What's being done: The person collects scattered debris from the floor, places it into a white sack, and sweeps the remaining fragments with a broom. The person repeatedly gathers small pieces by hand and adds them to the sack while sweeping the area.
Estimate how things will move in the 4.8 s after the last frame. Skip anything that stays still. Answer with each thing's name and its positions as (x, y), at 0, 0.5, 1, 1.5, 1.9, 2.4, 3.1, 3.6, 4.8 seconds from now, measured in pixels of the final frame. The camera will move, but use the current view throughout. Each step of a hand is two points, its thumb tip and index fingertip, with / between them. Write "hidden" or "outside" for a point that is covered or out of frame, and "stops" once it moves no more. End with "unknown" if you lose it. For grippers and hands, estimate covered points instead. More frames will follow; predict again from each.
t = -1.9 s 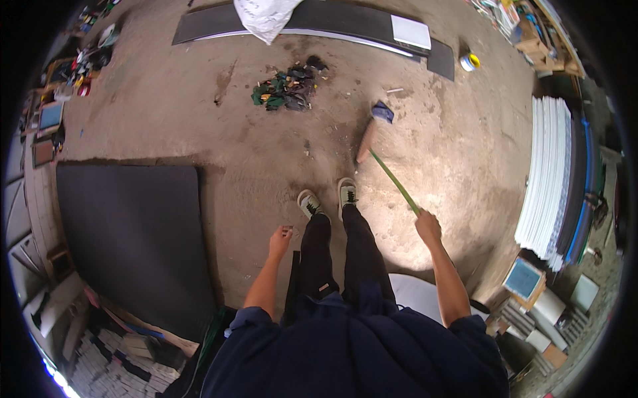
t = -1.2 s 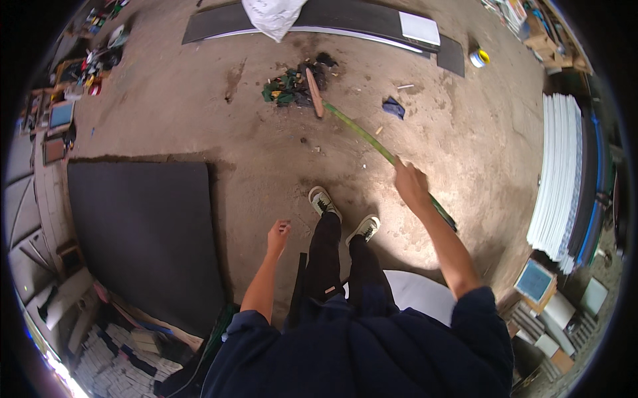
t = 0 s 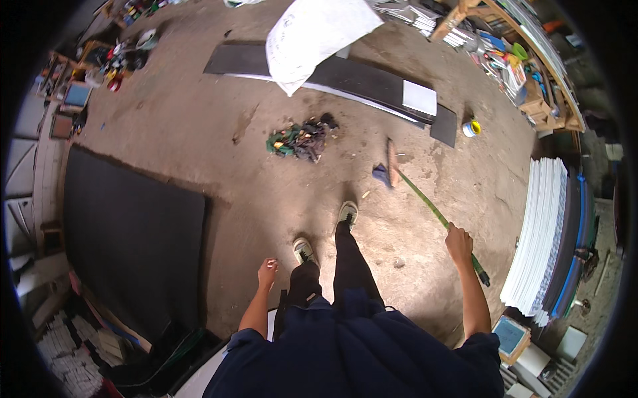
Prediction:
broom with green handle: (424, 199) (405, 193) (415, 150) (386, 145) (382, 137) (363, 125) (306, 115) (336, 106) (400, 33)
blue cloth scrap: (381, 174) (371, 172) (327, 159) stops
left hand: (276, 264)/(274, 260) (297, 235)/(296, 231) (282, 233)/(280, 229) (287, 242)/(284, 239) (277, 226)/(275, 223) (309, 227)/(305, 227) (334, 240)/(330, 240) (321, 237)/(317, 236) (285, 154)/(281, 152)
right hand: (453, 233)/(453, 229) (431, 205)/(430, 205) (444, 165)/(444, 165) (399, 155)/(401, 156) (409, 139)/(409, 138) (385, 118)/(387, 118) (327, 103)/(327, 103) (372, 85)/(361, 82) outside

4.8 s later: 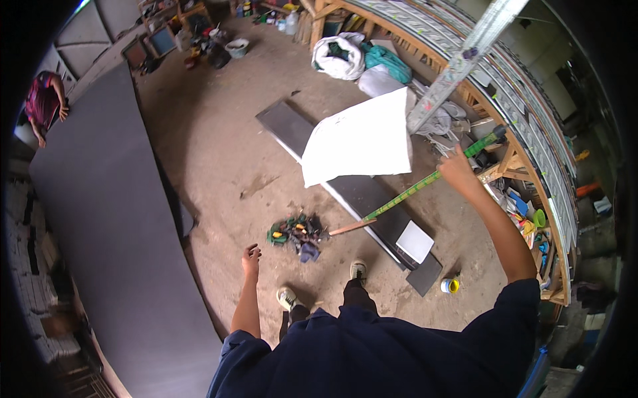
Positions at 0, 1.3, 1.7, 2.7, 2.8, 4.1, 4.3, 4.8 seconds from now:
broom with green handle: (409, 192) (381, 202) stops
bundle of dark fabric scraps: (298, 234) (298, 234) (298, 234) (298, 234) (298, 234) (293, 227) (294, 216) (287, 238)
blue cloth scrap: (308, 253) (308, 253) (308, 253) (308, 253) (308, 253) (295, 236) (298, 223) (295, 245)
green and yellow scraps: hidden hidden hidden (273, 234) (273, 234) (289, 227) (283, 209) (276, 214)
left hand: (257, 249)/(256, 245) (323, 231)/(319, 229) (290, 252)/(288, 250) (283, 241)/(268, 236) (284, 239)/(268, 234) (285, 249)/(271, 242) (286, 247)/(272, 241) (283, 247)/(278, 242)
right hand: (444, 169)/(445, 170) (399, 151)/(398, 148) (368, 184)/(364, 175) (311, 258)/(309, 236) (311, 256)/(310, 235) (297, 224)/(295, 217) (296, 209)/(292, 203) (290, 243)/(279, 230)

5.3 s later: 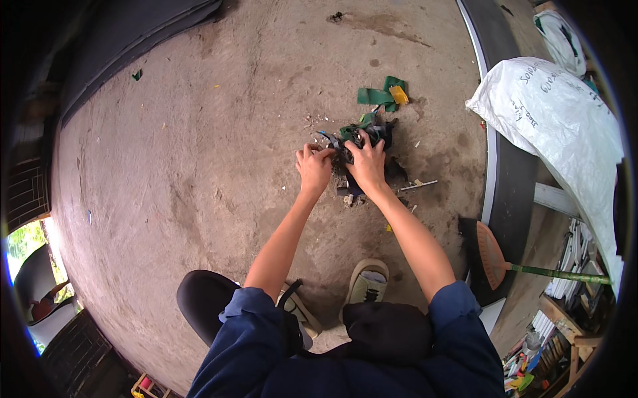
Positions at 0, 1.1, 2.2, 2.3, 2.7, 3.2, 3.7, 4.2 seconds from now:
white woven sack: (556, 124) (556, 124) (547, 106) (542, 104) (548, 112) (562, 153) stops

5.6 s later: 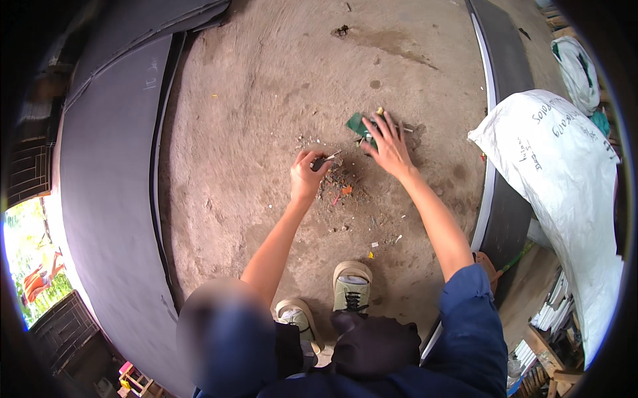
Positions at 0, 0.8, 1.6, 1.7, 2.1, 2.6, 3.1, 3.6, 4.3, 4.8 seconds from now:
white woven sack: (558, 179) (558, 179) (558, 179) (558, 179) (558, 179) (558, 179) (561, 178) (587, 186) (590, 169) hidden
green and yellow scraps: (363, 126) (352, 137) hidden hidden hidden hidden hidden hidden hidden hidden
right hand: (363, 147)/(369, 120) (358, 147)/(349, 137) unknown

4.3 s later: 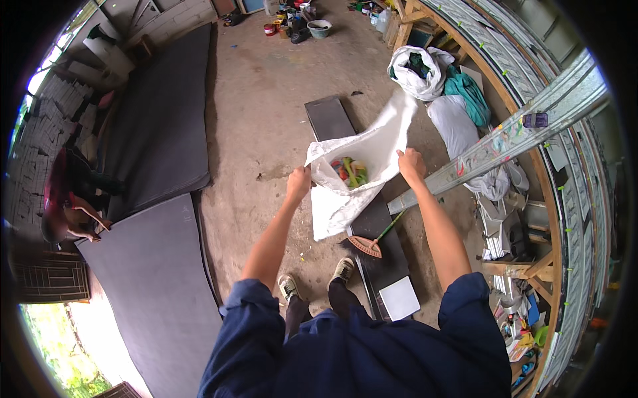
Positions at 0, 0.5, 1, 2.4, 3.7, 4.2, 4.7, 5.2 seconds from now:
broom with green handle: (388, 228) (388, 228) (388, 228) (388, 228) (366, 267) (360, 298) (301, 364) (280, 357)
white woven sack: (354, 174) (367, 172) (389, 163) (400, 194) stops
left hand: (306, 159)/(304, 173) (320, 129)/(318, 146) (361, 146)/(355, 160) (293, 304)/(292, 304) (344, 283)/(345, 277) (332, 328)/(328, 321) (261, 367)/(255, 363) (229, 351)/(223, 343)
right hand: (400, 153)/(406, 158) (434, 136)/(438, 146) (456, 172)/(458, 180) (382, 309)/(382, 310) (357, 301)/(358, 299) (340, 338)/(344, 332) (351, 368)/(341, 363) (310, 386)/(324, 383)

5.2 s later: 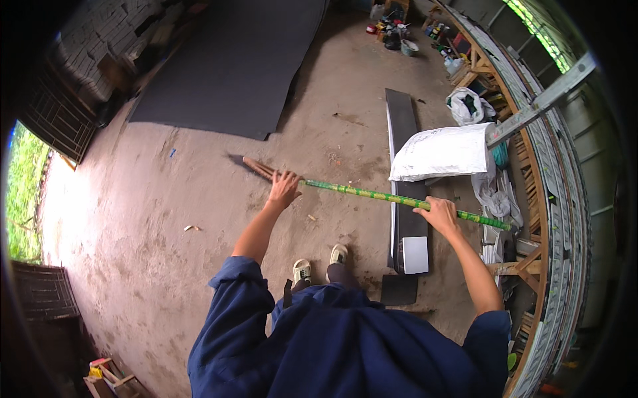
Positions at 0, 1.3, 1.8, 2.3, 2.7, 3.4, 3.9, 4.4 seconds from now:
broom with green handle: (374, 195) (386, 168) (375, 169) (341, 199) (352, 192) (394, 173) (382, 167) (367, 163)
left hand: (301, 192)/(302, 178) (332, 224)/(328, 222) (330, 239)/(325, 237) (320, 260)/(316, 259) (305, 280)/(301, 278) (304, 221)/(301, 219) (286, 202)/(285, 201) (281, 190)/(281, 188)
right hand: (415, 209)/(429, 207) (411, 187)/(406, 181) (392, 186)/(389, 181) (359, 208)/(357, 211) (364, 196)/(365, 199) (399, 181)/(400, 185) (391, 183)/(391, 186) (373, 179)/(371, 183)

